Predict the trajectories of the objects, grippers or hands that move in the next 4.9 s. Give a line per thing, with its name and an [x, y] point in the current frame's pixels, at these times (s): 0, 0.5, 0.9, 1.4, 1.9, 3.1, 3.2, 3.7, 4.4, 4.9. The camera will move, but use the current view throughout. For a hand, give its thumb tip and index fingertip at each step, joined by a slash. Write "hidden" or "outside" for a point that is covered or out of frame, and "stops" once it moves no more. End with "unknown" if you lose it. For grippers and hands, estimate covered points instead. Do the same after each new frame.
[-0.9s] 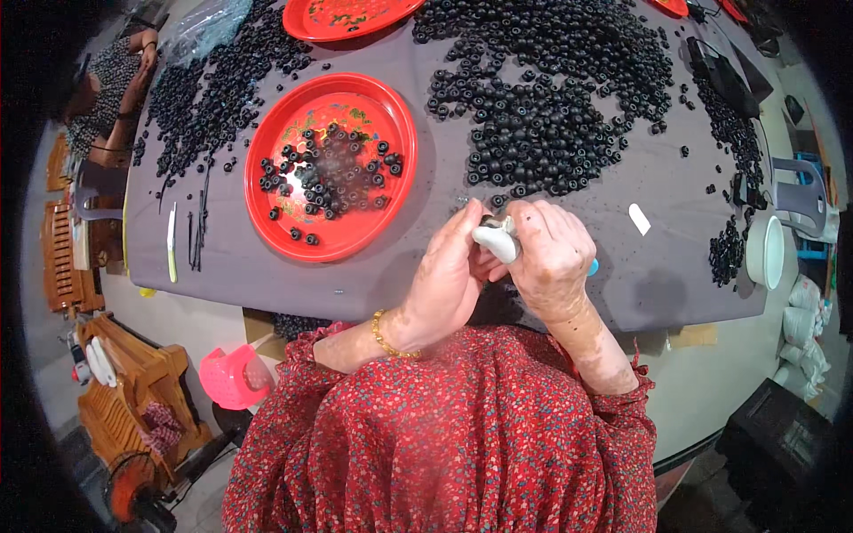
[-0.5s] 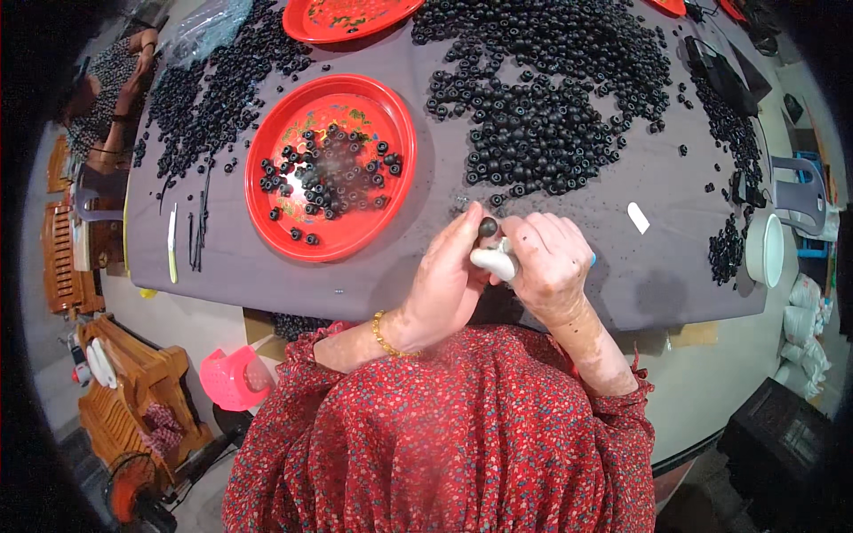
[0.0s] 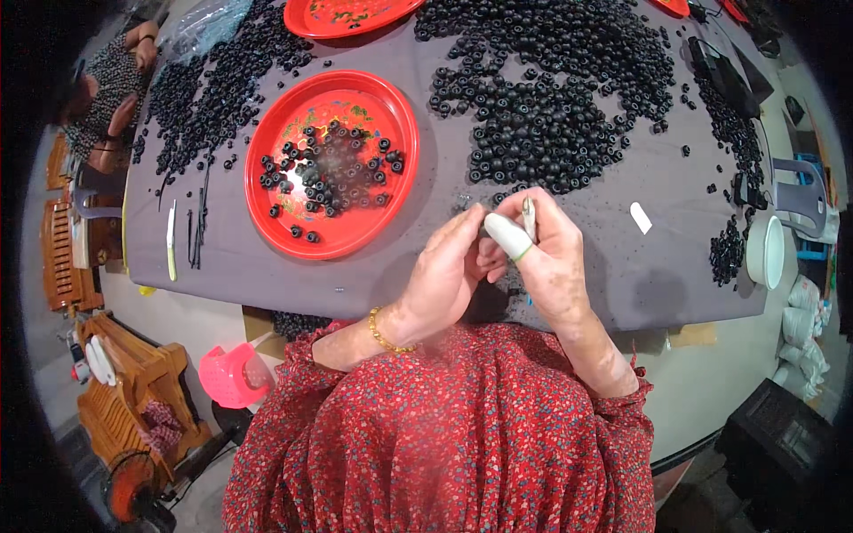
small knife with blue handle: [529, 217] [545, 195] [545, 253] [489, 232] hidden [509, 227] [507, 227] [505, 250] [518, 200] [533, 198]
left hand: [469, 208]/[485, 233] [330, 177]/[318, 163] [395, 196]/[394, 190] [468, 229]/[473, 239] [453, 195]/[473, 229] [460, 201]/[490, 223] [460, 202]/[489, 224] [459, 207]/[481, 236] [329, 181]/[321, 167] [449, 206]/[468, 209]
right hand: [495, 222]/[498, 216] [534, 198]/[544, 194] [462, 226]/[471, 211] [480, 243]/[491, 225] [518, 208]/[515, 209] [487, 229]/[514, 222] [488, 229]/[513, 223] [473, 255]/[506, 243] [505, 202]/[515, 186] [505, 198]/[507, 193]

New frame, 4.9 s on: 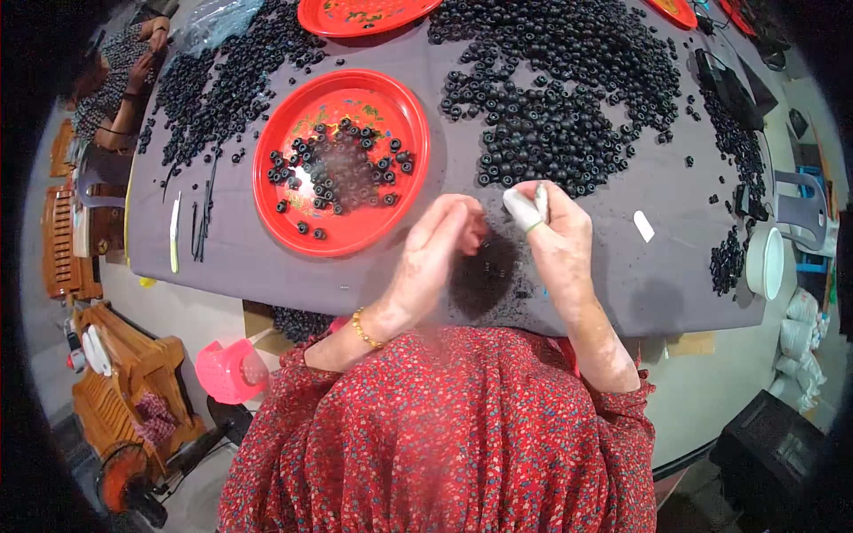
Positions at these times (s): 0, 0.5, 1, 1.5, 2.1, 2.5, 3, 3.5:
small knife with blue handle: [541, 203] [542, 217] [533, 218] [519, 222] [518, 229] [517, 231] [522, 256] [508, 249]
black bead: [503, 203] [500, 206] [495, 209] [499, 221] [499, 227] [499, 228] [495, 236] [471, 249]
left hand: [459, 208]/[477, 211] [483, 200]/[516, 204] [470, 193]/[496, 215] [474, 204]/[500, 216] [477, 209]/[500, 224] [478, 207]/[501, 224] [481, 211]/[504, 237] [456, 228]/[469, 249]
right hand: [514, 202]/[516, 197] [507, 212]/[506, 203] [515, 219]/[529, 201] [482, 231]/[522, 218] [481, 236]/[525, 227] [484, 238]/[527, 232] [490, 259]/[526, 248] [497, 257]/[501, 246]

